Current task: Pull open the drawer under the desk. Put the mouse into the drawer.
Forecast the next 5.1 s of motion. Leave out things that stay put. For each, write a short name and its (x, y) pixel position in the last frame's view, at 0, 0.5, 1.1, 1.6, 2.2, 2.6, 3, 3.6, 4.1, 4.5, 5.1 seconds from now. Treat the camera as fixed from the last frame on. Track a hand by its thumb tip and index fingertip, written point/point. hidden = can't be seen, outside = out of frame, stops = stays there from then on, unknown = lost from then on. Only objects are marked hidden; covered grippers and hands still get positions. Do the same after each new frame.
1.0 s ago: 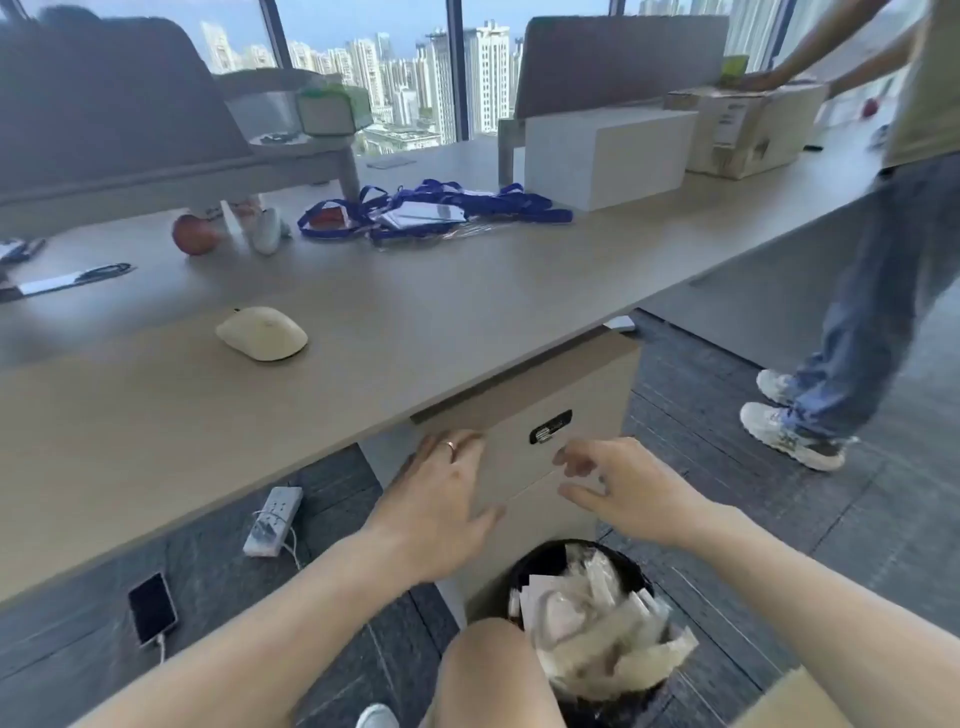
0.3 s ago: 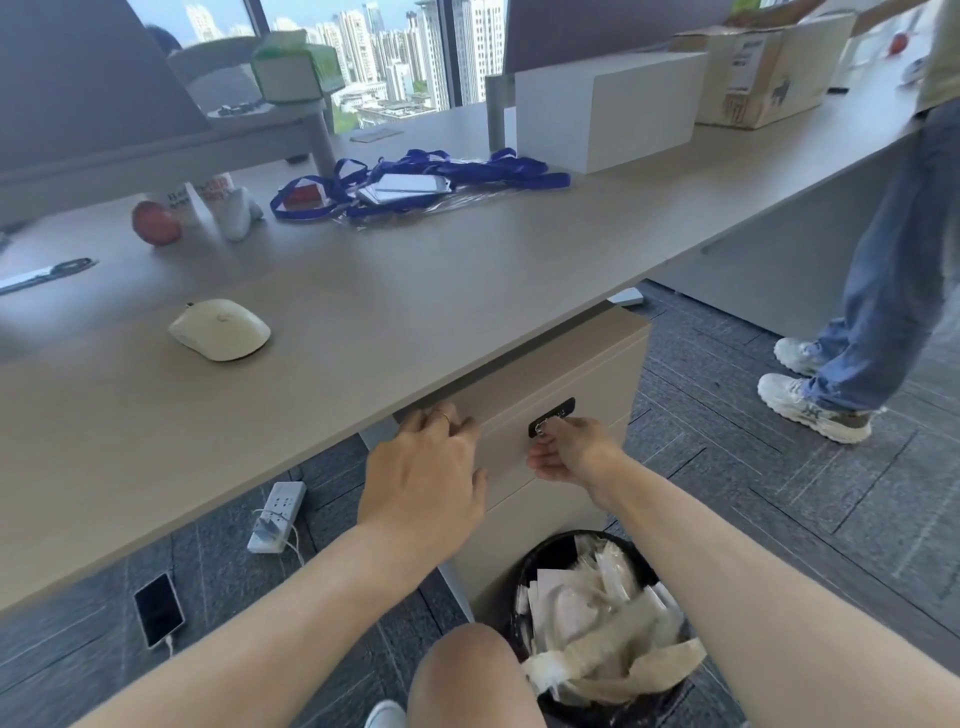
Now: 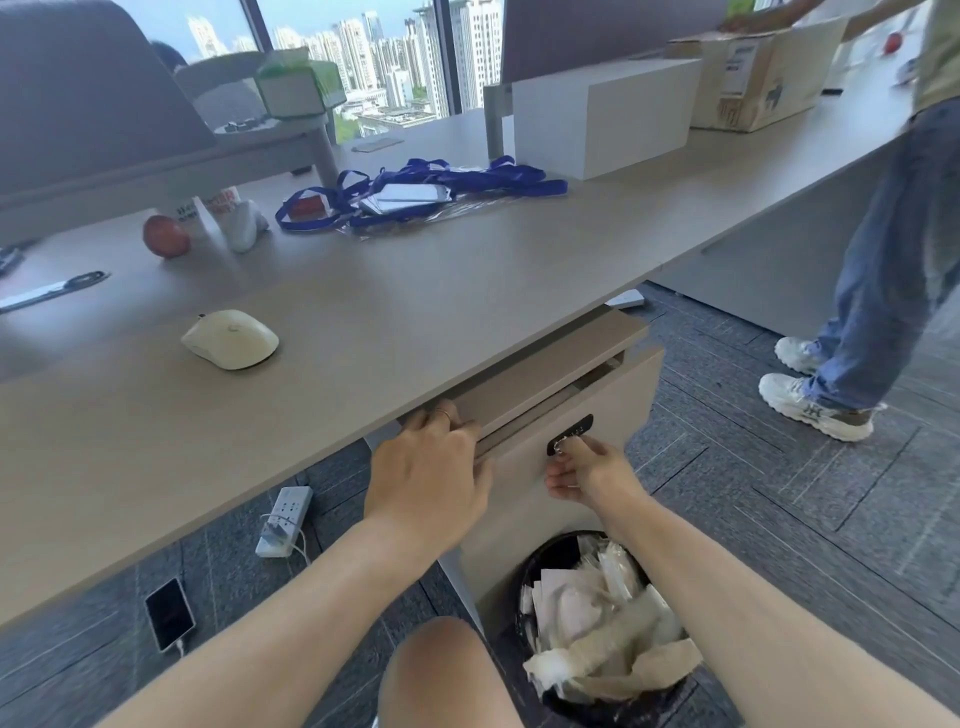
beige drawer with black lock: (561, 441) (659, 538) (695, 574) (675, 571) stops
white computer mouse: (231, 339) (231, 339) (231, 339) (231, 339) (231, 339) (210, 339) (261, 329) (621, 318) (594, 438) (566, 474) (574, 480)
left hand: (490, 454)/(474, 436) (508, 477)/(478, 429) (507, 481)/(477, 427) (491, 472)/(467, 389) (107, 458)/(90, 392) (105, 455)/(99, 404) (105, 448)/(92, 402) (540, 509)/(510, 413) (536, 528)/(494, 412) (533, 516)/(496, 400) (531, 518)/(494, 402)
right hand: (563, 448)/(559, 455) (669, 538)/(654, 559) (708, 577)/(694, 597) (732, 527)/(767, 544) (181, 361)/(200, 317) (184, 367)/(179, 322) (245, 347)/(228, 315) (610, 352)/(596, 281) (592, 466)/(597, 397) (579, 503)/(550, 440) (548, 480)/(560, 414)

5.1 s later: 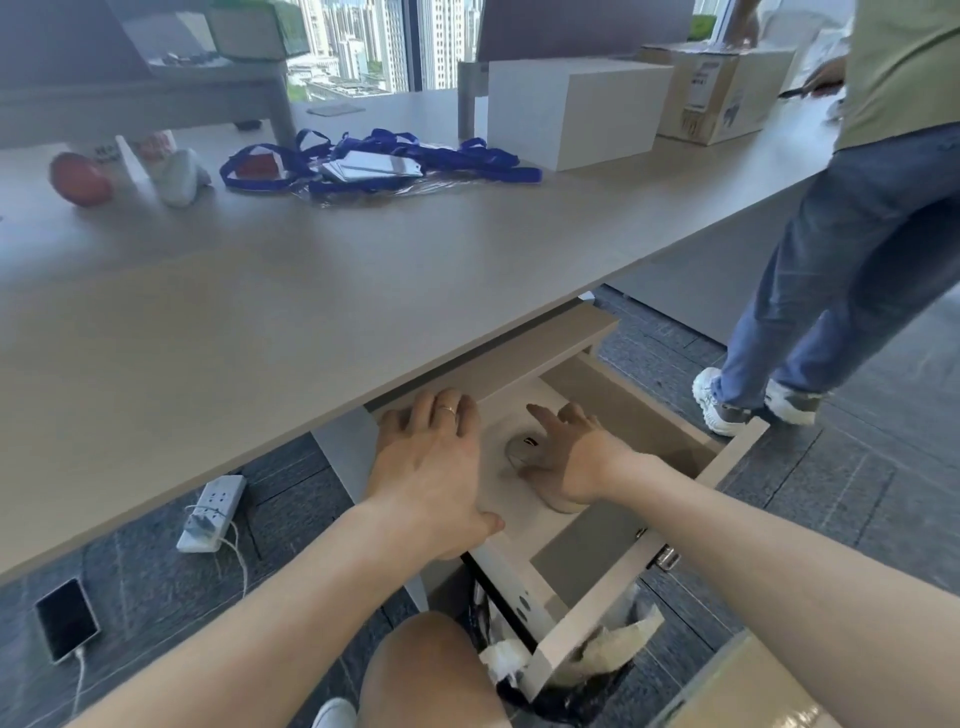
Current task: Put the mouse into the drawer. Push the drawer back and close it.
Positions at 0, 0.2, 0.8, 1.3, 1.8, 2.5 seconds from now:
beige drawer with black lock: (648, 555) (648, 555) (655, 555) (571, 473) (518, 419) (512, 416)
left hand: (506, 508)/(471, 388) (507, 515)/(472, 391) (525, 515)/(438, 410) (521, 507)/(451, 414) (409, 471)/(436, 440) (395, 468)/(442, 431)
right hand: (518, 469)/(530, 403) (596, 454)/(600, 400) (658, 527)/(676, 504) (568, 451)/(599, 443) (509, 414)/(542, 403) (504, 411)/(537, 397)

